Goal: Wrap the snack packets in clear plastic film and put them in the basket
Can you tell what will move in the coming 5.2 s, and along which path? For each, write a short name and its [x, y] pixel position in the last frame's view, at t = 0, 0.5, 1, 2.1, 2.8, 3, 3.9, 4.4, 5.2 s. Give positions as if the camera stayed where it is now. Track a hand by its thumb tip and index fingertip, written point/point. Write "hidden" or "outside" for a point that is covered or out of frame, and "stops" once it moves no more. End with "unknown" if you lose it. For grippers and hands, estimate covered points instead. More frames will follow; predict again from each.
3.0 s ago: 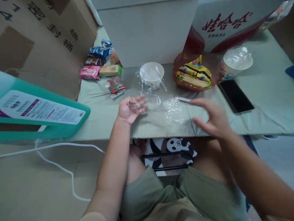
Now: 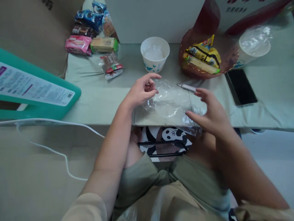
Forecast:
clear plastic film: [170, 107] [167, 94] [175, 102] [167, 97] [171, 89] [161, 83] hidden hidden hidden
red and dark snack packet: [112, 66] [112, 66] [112, 66] [112, 66] [112, 66] [112, 66] [112, 66] [112, 66] [142, 75]
left hand: [156, 93]/[160, 79] [148, 79]/[155, 83] [159, 86]/[158, 90] [153, 85]/[153, 90] [173, 95]/[169, 84] [164, 84]/[161, 82] unknown
right hand: [184, 112]/[191, 90] [164, 95]/[166, 94] [179, 89]/[177, 94] [180, 88]/[178, 90] [173, 95]/[176, 94] [178, 86]/[174, 86] [183, 78]/[180, 82] [179, 83]/[176, 86] [171, 88]/[172, 80]

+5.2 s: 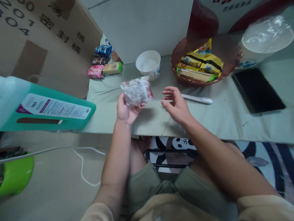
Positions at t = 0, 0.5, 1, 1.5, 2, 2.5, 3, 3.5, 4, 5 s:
red and dark snack packet: [137, 91] [150, 95] [156, 97] [159, 99] [159, 99] [161, 106] [165, 106] stops
clear plastic film: [137, 90] [149, 94] [156, 96] [158, 98] [158, 98] [156, 106] [163, 105] [159, 107] [155, 112] [148, 114]
white utility knife: [194, 98] [188, 97] [169, 99] [178, 104] [195, 97] [201, 99] stops
left hand: [125, 88]/[137, 91] [149, 100]/[144, 95] [155, 103]/[148, 91] [158, 106]/[152, 93] [157, 103]/[152, 94] [142, 102]/[139, 99] [133, 93]/[131, 95] [142, 99]/[141, 102] [130, 106]/[128, 119] [143, 112]/[143, 112]
right hand: [161, 101]/[163, 92] [186, 101]/[185, 95] [171, 102]/[167, 104] [181, 106]/[177, 107] [193, 101]/[192, 96] [174, 106]/[165, 98] [196, 100]/[190, 95] [183, 120]/[179, 121] [182, 111]/[183, 111] [164, 114]/[159, 97]

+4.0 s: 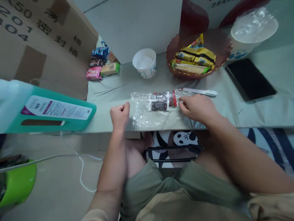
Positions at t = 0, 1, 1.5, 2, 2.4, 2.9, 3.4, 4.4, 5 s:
red and dark snack packet: [162, 101] [162, 101] [184, 89] [205, 24] [196, 44] stops
clear plastic film: [154, 107] [146, 109] [148, 98] [151, 97] [148, 96] [145, 97] [150, 99] [156, 104] [158, 105]
left hand: [129, 104]/[128, 116] [142, 106]/[141, 107] [132, 95]/[132, 102] [130, 93]/[129, 98] [127, 95]/[127, 98] [125, 106]/[121, 98] [129, 99]/[129, 103] [133, 102]/[135, 105] [133, 100]/[133, 103]
right hand: [179, 104]/[180, 105] [163, 109]/[156, 93] [175, 90]/[173, 85] [194, 45]/[209, 11] [161, 123]/[160, 107] [172, 108]/[170, 99] [175, 105]/[187, 79] [183, 97]/[180, 87] [187, 99]/[185, 87]

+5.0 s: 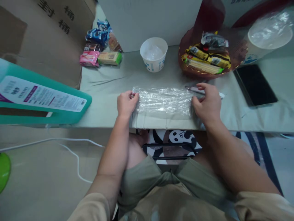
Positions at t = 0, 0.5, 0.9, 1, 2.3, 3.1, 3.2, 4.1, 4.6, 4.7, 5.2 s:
clear plastic film: [164, 101] [161, 101] [163, 119] [159, 116] [168, 99] [164, 101] [165, 99] [166, 97] [167, 106] [165, 110] [172, 98]
left hand: [137, 94]/[136, 97] [144, 97]/[140, 81] [154, 105]/[150, 85] [156, 108]/[153, 86] [160, 96]/[158, 95] [156, 97]/[150, 82] [158, 99]/[151, 79] [156, 102]/[159, 93] [158, 100]/[154, 95] [159, 103]/[156, 95] [174, 104]/[171, 100]
right hand: [195, 98]/[195, 86] [182, 103]/[181, 93] [167, 111]/[169, 90] [164, 115]/[163, 98] [177, 96]/[176, 99] [173, 99]/[184, 77] [175, 96]/[187, 75] [177, 103]/[173, 91] [180, 98]/[179, 95] [182, 97]/[180, 94] [171, 102]/[170, 96]

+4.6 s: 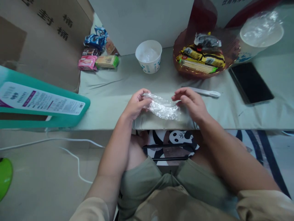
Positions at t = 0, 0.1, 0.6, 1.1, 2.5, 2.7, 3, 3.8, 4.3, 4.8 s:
clear plastic film: [164, 107] [162, 111] [168, 99] [164, 103] [149, 53] stops
green-ended wafer packet: [107, 62] [107, 62] [107, 62] [107, 62] [107, 62] [107, 62] [108, 62] [145, 90] [162, 90] [151, 90]
clear plastic film: hidden hidden hidden hidden hidden hidden hidden [146, 87] [162, 92] [152, 91]
left hand: [154, 101]/[150, 96] [155, 104]/[152, 97] [170, 105]/[166, 100] [170, 101]/[162, 89] [115, 53]/[109, 50] unknown
right hand: [175, 99]/[174, 96] [177, 97]/[175, 94] [166, 103]/[165, 97] [171, 107]/[167, 96] [163, 106]/[156, 107] [161, 106]/[155, 108] [161, 102]/[155, 102] [163, 100]/[159, 92] [166, 96]/[169, 84] [201, 97]/[202, 93]

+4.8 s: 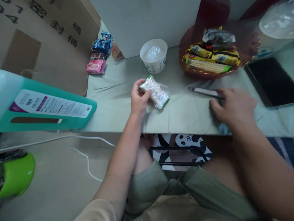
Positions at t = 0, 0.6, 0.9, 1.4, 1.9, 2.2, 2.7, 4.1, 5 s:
white utility knife: [209, 93] [180, 90] [188, 104] [199, 89] [202, 93] stops
green-ended wafer packet: [155, 91] [169, 92] [153, 89] [163, 98] [173, 96] [172, 98] [173, 104] [231, 67] [223, 58]
clear plastic film: [156, 93] [169, 93] [153, 89] [161, 97] [171, 94] [171, 97] [170, 115] [167, 100] [165, 103]
left hand: [152, 88]/[146, 80] [167, 92]/[159, 79] [149, 86]/[141, 81] [152, 92]/[150, 92] [139, 95]/[136, 90] [152, 99]/[150, 93] [156, 123]/[155, 124] [146, 90]/[145, 93] [161, 135]/[162, 119]
right hand: [211, 99]/[212, 95] [184, 97]/[183, 105] [192, 105]/[195, 114] [195, 102]/[189, 88] [209, 97]/[202, 97] [189, 105]/[188, 93] [187, 126]/[181, 127] [205, 81]/[209, 72] [175, 125]/[171, 127]

